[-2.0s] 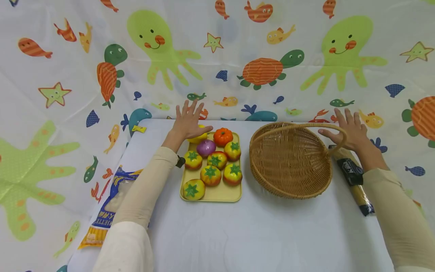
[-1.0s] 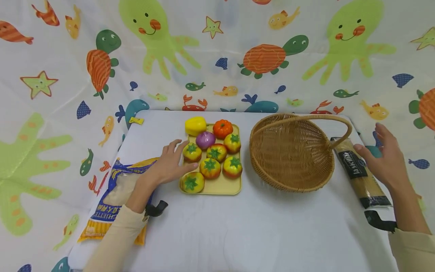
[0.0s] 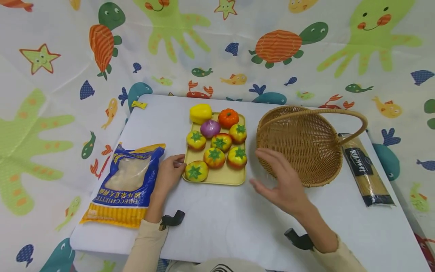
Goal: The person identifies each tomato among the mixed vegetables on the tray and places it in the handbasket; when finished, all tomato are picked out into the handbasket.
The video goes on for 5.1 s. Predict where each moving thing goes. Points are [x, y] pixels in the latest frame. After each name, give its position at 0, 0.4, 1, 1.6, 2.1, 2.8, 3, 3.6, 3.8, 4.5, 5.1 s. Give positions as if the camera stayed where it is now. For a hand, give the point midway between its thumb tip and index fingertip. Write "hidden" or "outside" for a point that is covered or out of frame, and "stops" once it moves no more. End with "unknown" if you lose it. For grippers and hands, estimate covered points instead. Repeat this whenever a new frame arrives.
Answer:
yellow-red tomato: [196, 172] [196, 172] [196, 173] [195, 174] [216, 164] [287, 140] [289, 133] [284, 130] [284, 130] [280, 133] [279, 137]
right hand: [250, 168] [198, 173] [193, 173] [192, 174] [214, 166] [287, 141] [288, 135] [283, 131] [284, 129] [278, 131] [278, 137]

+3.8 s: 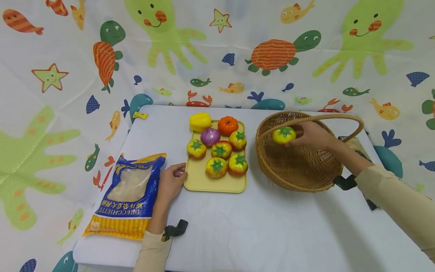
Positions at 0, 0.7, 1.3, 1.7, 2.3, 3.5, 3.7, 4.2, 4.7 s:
yellow-red tomato: [283, 135] [279, 138] [279, 142] [280, 142] [280, 145] stops
right hand: [283, 134] [277, 136] [278, 142] [279, 142] [279, 143] [248, 158] [225, 164] [213, 165] [213, 166]

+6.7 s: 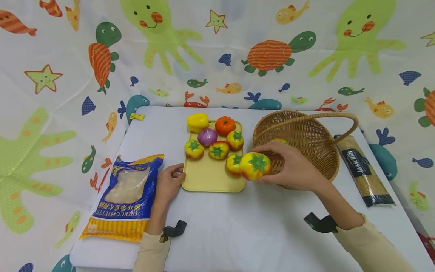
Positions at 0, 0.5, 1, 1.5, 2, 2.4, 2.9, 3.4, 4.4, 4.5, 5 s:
yellow-red tomato: [255, 165] [293, 140] [295, 138] [296, 137] [298, 138] [296, 138] [295, 135] [291, 135] [288, 139] stops
right hand: [254, 166] [292, 142] [293, 138] [294, 137] [297, 137] [295, 138] [294, 136] [290, 134] [289, 140] [290, 140] [297, 131]

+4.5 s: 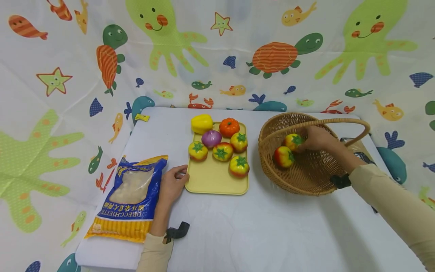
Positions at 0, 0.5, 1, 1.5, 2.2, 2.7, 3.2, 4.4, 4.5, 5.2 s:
yellow-red tomato: [239, 166] [239, 166] [239, 166] [239, 166] [236, 167] [236, 166] [236, 166] [238, 181] [244, 181] [299, 145]
right hand: [295, 142] [302, 134] [295, 154] [244, 173] [234, 171] [234, 166] [233, 167] [233, 184] [240, 182] [297, 146]

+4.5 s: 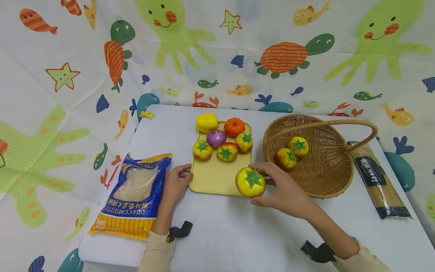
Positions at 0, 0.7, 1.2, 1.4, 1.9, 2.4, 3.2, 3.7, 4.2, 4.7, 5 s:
yellow-red tomato: [250, 182] [307, 148] [304, 132] [300, 129] [290, 133] [285, 135] stops
right hand: [247, 184] [305, 149] [301, 131] [297, 129] [287, 135] [282, 137] [280, 138] [281, 138] [295, 132] [304, 147] [292, 154]

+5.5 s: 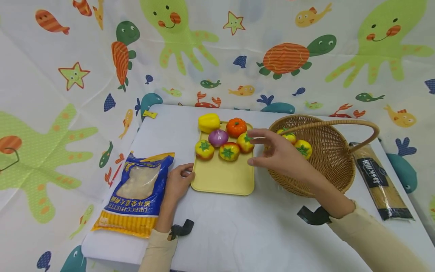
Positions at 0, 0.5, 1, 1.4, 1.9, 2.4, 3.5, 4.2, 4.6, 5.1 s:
yellow-red tomato: [205, 150] [205, 150] [205, 150] [204, 149] [203, 148] [203, 149] [203, 151] [224, 157] [263, 159] [298, 142]
right hand: [244, 148] [216, 143] [205, 147] [201, 149] [199, 148] [199, 149] [198, 151] [218, 158] [259, 160] [298, 142]

